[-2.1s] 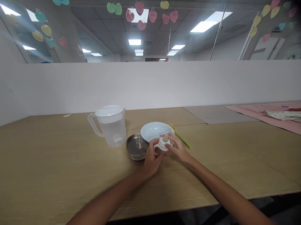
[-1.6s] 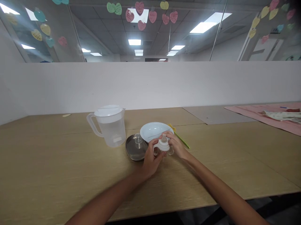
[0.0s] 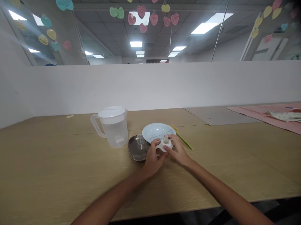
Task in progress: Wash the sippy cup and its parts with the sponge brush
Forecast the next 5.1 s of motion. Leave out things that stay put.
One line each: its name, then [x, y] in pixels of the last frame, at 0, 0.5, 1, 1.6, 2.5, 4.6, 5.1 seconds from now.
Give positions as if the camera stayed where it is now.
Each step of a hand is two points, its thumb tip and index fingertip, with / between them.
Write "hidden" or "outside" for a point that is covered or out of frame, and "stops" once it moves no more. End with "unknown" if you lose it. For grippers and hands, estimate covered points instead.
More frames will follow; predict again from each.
clear dome cap: [140, 140] [141, 140] [136, 130] [167, 137] [165, 144] [182, 134] hidden
left hand: [167, 154]/[161, 142] [146, 140]/[145, 132] [141, 134]/[136, 129] [163, 146]/[163, 134] [164, 149]/[165, 138] [169, 159]/[164, 140] [168, 159]/[164, 140]
right hand: [164, 146]/[165, 140] [163, 148]/[164, 142] [162, 150]/[164, 138] [163, 148]/[170, 131] [162, 151]/[165, 138] [178, 141]/[186, 130] [172, 140]/[166, 137]

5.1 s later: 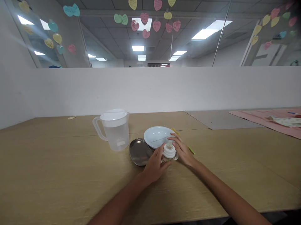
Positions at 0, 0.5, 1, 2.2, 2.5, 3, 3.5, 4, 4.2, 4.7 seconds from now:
white screw collar ring: [169, 150] [170, 150] [171, 150] [172, 149] [174, 145] [190, 131] [179, 138] [176, 137] [180, 136] [179, 139]
translucent silicone spout: [170, 144] [170, 145] [170, 144] [175, 144] [177, 140] [197, 135] [183, 135] [171, 136] [167, 137] hidden
straw with white weighted end: hidden hidden hidden hidden hidden [178, 131] [169, 139] [165, 136] hidden hidden
left hand: [171, 163]/[166, 144] [171, 163]/[166, 143] [172, 163]/[165, 143] [171, 163]/[165, 143] [171, 163]/[165, 144] [171, 163]/[167, 145] [172, 164]/[165, 141] [169, 136]/[169, 136] [163, 139]/[165, 139] [175, 150]/[177, 139]
right hand: [174, 144]/[168, 140] [174, 144]/[168, 147] [167, 154]/[168, 145] [180, 147]/[174, 136] [172, 150]/[170, 139] [188, 135]/[188, 127] [180, 137]/[177, 133] [181, 134]/[175, 132] [185, 133]/[178, 131] [178, 145]/[178, 135]

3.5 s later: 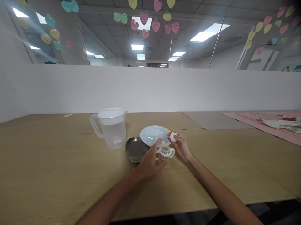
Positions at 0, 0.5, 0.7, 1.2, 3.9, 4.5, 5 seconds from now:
white screw collar ring: [174, 137] [171, 136] [175, 135] [173, 138] [155, 144] stops
translucent silicone spout: [177, 134] [167, 135] [163, 136] hidden hidden hidden hidden
clear plastic pitcher with white lid: [113, 128] [113, 128] [113, 128] [113, 128] hidden [126, 126] [126, 129]
left hand: [166, 162]/[160, 139] [164, 136]/[165, 135] [159, 138]/[160, 138] [170, 148]/[172, 137] unknown
right hand: [175, 136]/[173, 132] [176, 134]/[171, 131] [179, 133]/[173, 131] [172, 143]/[173, 134] [170, 139]/[170, 134] [173, 138]/[173, 136] [172, 140]/[172, 137]

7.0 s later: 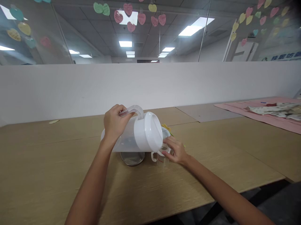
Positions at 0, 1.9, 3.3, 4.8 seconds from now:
straw with white weighted end: hidden hidden [149, 126] [151, 116]
clear plastic pitcher with white lid: [134, 134] [98, 139] stops
left hand: [131, 113]/[126, 117] [87, 120]/[82, 120] [152, 127]/[156, 126] [153, 113]/[153, 114]
right hand: [163, 152]/[161, 144] [176, 135]/[175, 133] [168, 136]/[167, 138] [172, 137]/[171, 140]

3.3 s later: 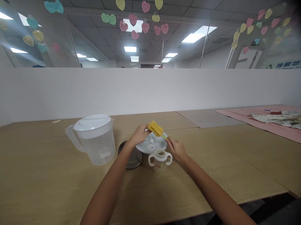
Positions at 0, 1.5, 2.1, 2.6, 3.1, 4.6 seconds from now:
clear dome cap: [153, 142] [153, 142] [153, 142] [153, 142] [153, 142] [158, 136]
straw with white weighted end: [147, 129] [149, 120] [147, 120] [137, 130] hidden [128, 156]
yellow sponge brush with green handle: [161, 133] [163, 136] [164, 133] [164, 133] [164, 134] [165, 139]
left hand: [151, 130]/[155, 129] [151, 117]/[151, 118] [146, 115]/[148, 114] [136, 132]/[137, 134] unknown
right hand: [167, 141]/[165, 142] [170, 142]/[170, 145] [171, 140]/[173, 145] [171, 141]/[172, 145] [170, 141]/[172, 144] [168, 144]/[174, 149]

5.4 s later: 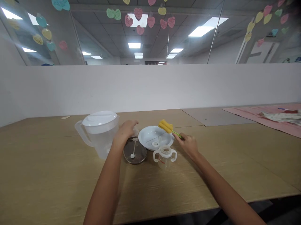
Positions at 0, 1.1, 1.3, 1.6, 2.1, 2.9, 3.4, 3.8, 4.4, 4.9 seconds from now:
clear dome cap: [135, 131] [132, 141] [132, 141] [132, 141] [132, 141] [132, 141] [132, 141] [132, 141] hidden hidden
white screw collar ring: [156, 144] [156, 144] [156, 144] [156, 144] [156, 144] [156, 144] [156, 144] [156, 145] [159, 130] [158, 127]
translucent silicone spout: [161, 141] [162, 139] [161, 138] [155, 126] [148, 119] [136, 148] [138, 153] stops
yellow sponge brush with green handle: [171, 130] [170, 130] [170, 129] [169, 132] [170, 133] [168, 135] [167, 136] [167, 136] [171, 131] [169, 133]
left hand: [133, 132]/[138, 123] [162, 139]/[164, 137] [162, 140]/[162, 138] [156, 131]/[157, 126] [145, 123]/[148, 117] [136, 148]/[139, 148] [136, 147]/[138, 146] [157, 146]/[156, 145] [160, 132]/[157, 133] [158, 130]/[155, 126]

